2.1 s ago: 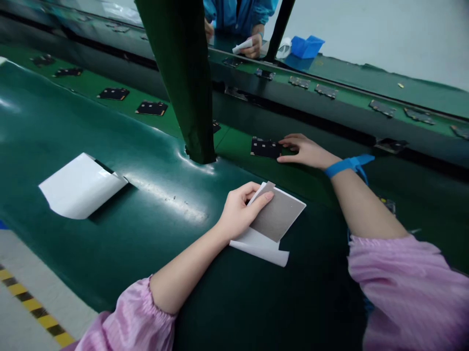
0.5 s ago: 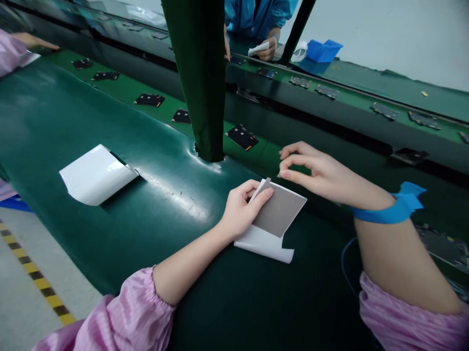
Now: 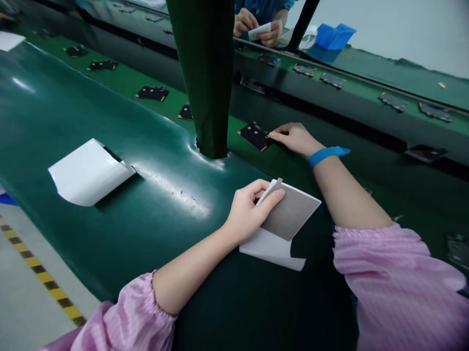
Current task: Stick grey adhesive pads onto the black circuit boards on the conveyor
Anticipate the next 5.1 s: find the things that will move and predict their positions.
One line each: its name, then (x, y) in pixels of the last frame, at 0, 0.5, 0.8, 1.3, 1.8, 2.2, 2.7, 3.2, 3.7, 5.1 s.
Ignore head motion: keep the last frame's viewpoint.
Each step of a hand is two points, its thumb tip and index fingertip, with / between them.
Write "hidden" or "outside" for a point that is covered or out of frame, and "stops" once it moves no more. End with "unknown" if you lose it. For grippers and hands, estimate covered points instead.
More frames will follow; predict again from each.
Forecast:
grey adhesive pad sheet with white backing: (284, 220) (284, 221) (284, 222) (283, 222) (284, 223) (284, 222) (284, 219) (282, 220) (282, 221) (248, 190)
black circuit board: (256, 136) (256, 136) (256, 136) (329, 141) (312, 181) stops
black circuit board: (186, 112) (186, 112) (186, 112) (186, 112) (186, 112) (186, 112) (186, 112) (186, 112) (269, 144) (336, 199)
left hand: (283, 190)/(278, 198) (284, 192)/(279, 199) (285, 191)/(278, 199) (284, 192)/(278, 198) (286, 192)/(278, 199) (284, 191)/(278, 198) (285, 192)/(278, 201) (284, 193)/(279, 200) (284, 191)/(279, 198) (251, 160)/(246, 164)
right hand: (268, 135)/(268, 139) (274, 142)/(276, 146) (280, 147)/(288, 141) (317, 141)/(332, 126) (283, 171)/(285, 174) (275, 159)/(279, 163) (251, 134)/(254, 137) (261, 138)/(263, 135) (285, 157)/(287, 140) (263, 162)/(276, 171)

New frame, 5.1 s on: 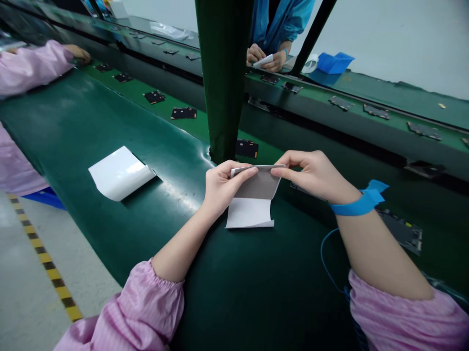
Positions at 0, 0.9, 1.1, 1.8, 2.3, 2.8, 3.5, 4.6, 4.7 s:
black circuit board: (247, 149) (247, 149) (247, 149) (247, 149) (247, 149) (247, 149) (344, 180) (397, 224) (397, 224)
left hand: (256, 168)/(252, 171) (259, 170)/(249, 176) (261, 172)/(255, 170) (259, 170)/(254, 170) (263, 175)/(256, 175) (263, 175)/(257, 174) (263, 176)/(256, 175) (267, 178)/(262, 180) (267, 179)/(262, 180)
right hand: (267, 170)/(278, 178) (268, 166)/(282, 178) (272, 165)/(278, 172) (294, 152)/(296, 157) (294, 165)/(296, 170) (301, 172)/(306, 175) (336, 191)/(343, 174) (281, 144)/(279, 149) (274, 142)/(273, 147)

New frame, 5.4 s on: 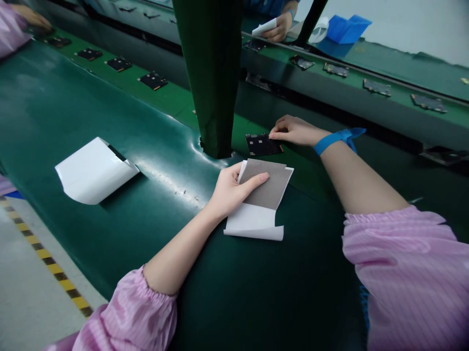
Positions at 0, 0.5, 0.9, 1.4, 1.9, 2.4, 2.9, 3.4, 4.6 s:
black circuit board: (264, 145) (274, 149) (349, 142) outside stops
black circuit board: (164, 90) (164, 90) (164, 90) (164, 90) (164, 90) (164, 90) (164, 90) (274, 148) hidden
right hand: (266, 138)/(270, 140) (286, 163)/(281, 143) (353, 158)/(362, 132) (284, 155)/(278, 158) (283, 163)/(283, 167) (273, 134)/(274, 140) (276, 143)/(276, 148) (286, 149)/(296, 145) (289, 163)/(286, 164)

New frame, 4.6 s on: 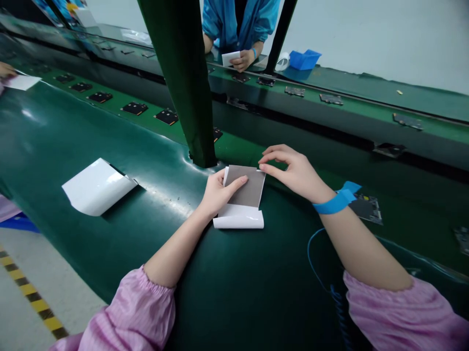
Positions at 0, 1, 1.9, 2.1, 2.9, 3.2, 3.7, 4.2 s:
black circuit board: (217, 134) (217, 134) (217, 134) (217, 134) (290, 148) (354, 202) stops
right hand: (261, 165)/(261, 166) (265, 159)/(265, 163) (249, 144)/(250, 148) (251, 147)/(253, 145) (276, 146)/(286, 136) (262, 158)/(265, 160) (254, 157)/(258, 160) (240, 139)/(242, 143)

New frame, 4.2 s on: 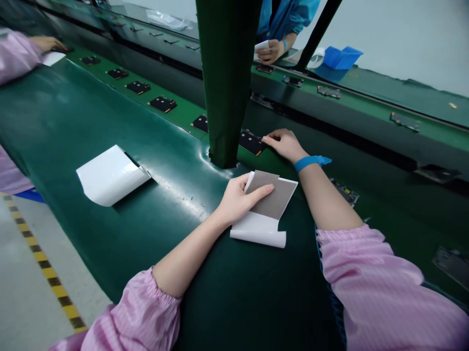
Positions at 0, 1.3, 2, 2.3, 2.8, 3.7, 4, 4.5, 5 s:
black circuit board: (252, 143) (329, 160) (321, 187) stops
black circuit board: (201, 123) (201, 123) (201, 123) (201, 123) (201, 123) (272, 162) (334, 162) (414, 243) (414, 243)
right hand: (261, 140)/(262, 144) (303, 156)/(316, 143) (279, 174)/(280, 178) (271, 140)/(272, 144) (261, 147)/(264, 152) (279, 175)/(286, 161) (307, 157)/(321, 146) (280, 175)/(279, 175) (273, 175)/(276, 180)

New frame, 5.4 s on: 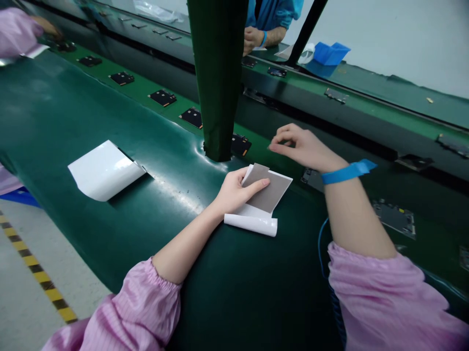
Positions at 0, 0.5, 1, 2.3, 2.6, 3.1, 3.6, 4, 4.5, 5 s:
black circuit board: (240, 145) (240, 145) (249, 153) hidden hidden (335, 184) stops
black circuit board: (192, 117) (192, 117) (192, 117) (192, 117) (192, 117) (192, 117) (192, 117) (192, 117) (292, 157) (298, 175)
right hand: (266, 147)/(267, 151) (251, 146)/(255, 151) (263, 151)/(267, 145) (265, 167)/(268, 170) (264, 166)/(265, 170) (259, 140)/(260, 145) (264, 149)/(267, 155) (273, 154)/(278, 146) (293, 167)/(306, 156) (274, 155)/(271, 157)

